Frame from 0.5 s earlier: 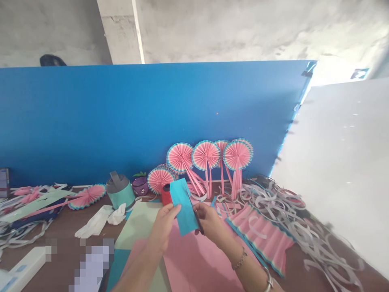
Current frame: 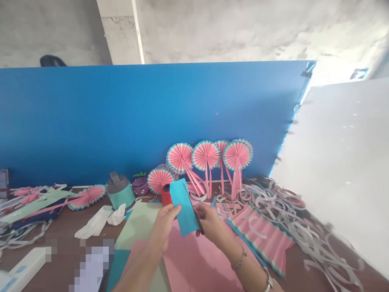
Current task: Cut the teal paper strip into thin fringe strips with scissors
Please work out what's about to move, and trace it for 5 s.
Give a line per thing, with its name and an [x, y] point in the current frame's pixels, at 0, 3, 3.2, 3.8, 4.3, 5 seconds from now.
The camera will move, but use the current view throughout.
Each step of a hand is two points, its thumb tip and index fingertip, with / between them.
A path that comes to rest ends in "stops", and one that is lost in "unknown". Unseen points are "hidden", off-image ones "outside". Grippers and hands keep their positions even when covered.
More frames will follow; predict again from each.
teal paper piece: [184, 207] [169, 195] stops
left hand: [184, 204]/[183, 212] [169, 196]/[164, 208] [171, 196]/[163, 208] [170, 196]/[164, 208] [170, 196]/[167, 207] [170, 196]/[167, 206]

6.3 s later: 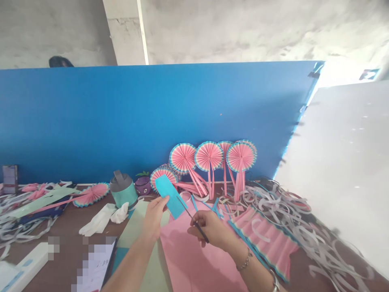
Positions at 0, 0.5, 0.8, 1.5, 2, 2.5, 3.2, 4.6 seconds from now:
teal paper piece: [170, 196] [175, 200] [179, 202] [179, 201] [179, 201] [179, 201] [187, 209] [187, 210]
right hand: [190, 232]/[192, 229] [187, 235]/[191, 226] [187, 228]/[192, 224] [190, 228]/[191, 225] [190, 228]/[193, 225] [190, 226]/[193, 225] [196, 224]/[191, 217] [197, 225]/[192, 219]

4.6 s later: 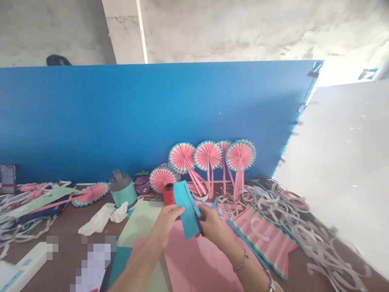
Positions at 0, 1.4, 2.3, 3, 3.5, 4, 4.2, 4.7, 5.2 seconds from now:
teal paper piece: [187, 209] [167, 194] stops
black-handled scissors: [198, 218] [193, 225] stops
left hand: [187, 207]/[189, 215] [168, 194]/[166, 202] [171, 196]/[167, 204] [171, 195]/[168, 203] [171, 195]/[169, 203] stops
right hand: [196, 224]/[191, 218] [186, 237]/[186, 226] [184, 236]/[185, 228] [184, 237]/[186, 229] [184, 236]/[186, 229] [185, 235]/[187, 229] [185, 234]/[187, 229] [187, 233]/[188, 230] [189, 233]/[189, 230]

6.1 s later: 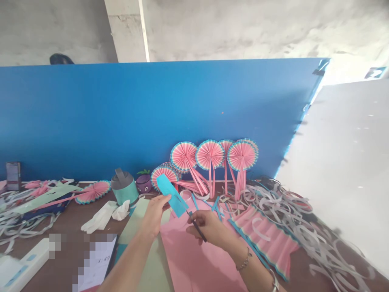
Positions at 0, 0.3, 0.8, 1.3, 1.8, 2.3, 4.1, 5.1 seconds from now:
teal paper piece: [172, 195] [173, 196] [175, 198] [178, 201] [179, 202] [182, 206] [186, 210] [188, 212]
left hand: [173, 195]/[175, 201] [173, 195]/[174, 201] [175, 197]/[177, 205] [178, 199]/[179, 208] [180, 199]/[180, 208] [185, 204]/[185, 213] [188, 208]/[185, 218] [190, 211]/[184, 218]
right hand: [189, 229]/[189, 225] [189, 230]/[189, 226] [188, 231]/[188, 225] [187, 229]/[189, 224] [186, 229]/[190, 226] [191, 229]/[188, 223] [200, 228]/[190, 221] [198, 225]/[191, 220]

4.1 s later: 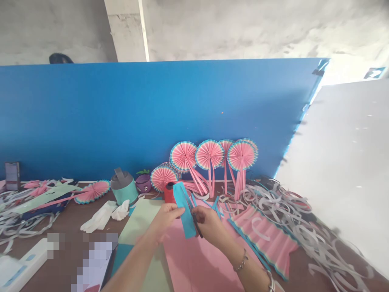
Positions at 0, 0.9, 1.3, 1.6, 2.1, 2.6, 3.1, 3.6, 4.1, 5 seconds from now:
teal paper piece: [185, 210] [188, 212] [187, 212] [188, 214] [183, 207] [180, 199] [171, 193] stops
black-handled scissors: [195, 219] [196, 218] [196, 218] [196, 218] [199, 208] [200, 209] [195, 223] stops
left hand: [187, 207]/[185, 218] [190, 210]/[183, 218] [183, 201]/[178, 211] [183, 203]/[181, 212] [179, 198]/[178, 208] [183, 203]/[182, 201] [177, 197]/[176, 196] stops
right hand: [199, 227]/[190, 221] [198, 225]/[190, 220] [199, 226]/[190, 221] [199, 226]/[190, 219] [193, 210]/[194, 214] [194, 217]/[194, 208] [188, 235]/[188, 225] stops

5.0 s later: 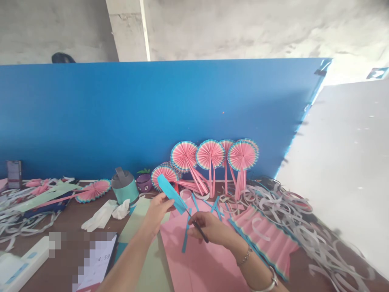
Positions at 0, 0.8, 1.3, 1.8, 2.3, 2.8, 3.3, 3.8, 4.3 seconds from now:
teal paper piece: [171, 194] [171, 194] [171, 194] [171, 194] [173, 195] [175, 195] [178, 199] [180, 201] [182, 203]
left hand: [178, 198]/[177, 196] [177, 198]/[177, 197] [177, 198]/[176, 197] [177, 198]/[176, 196] [178, 200]/[178, 198] [179, 200]/[179, 198] [181, 203]/[181, 202] [184, 205]/[185, 202] [186, 208]/[187, 206]

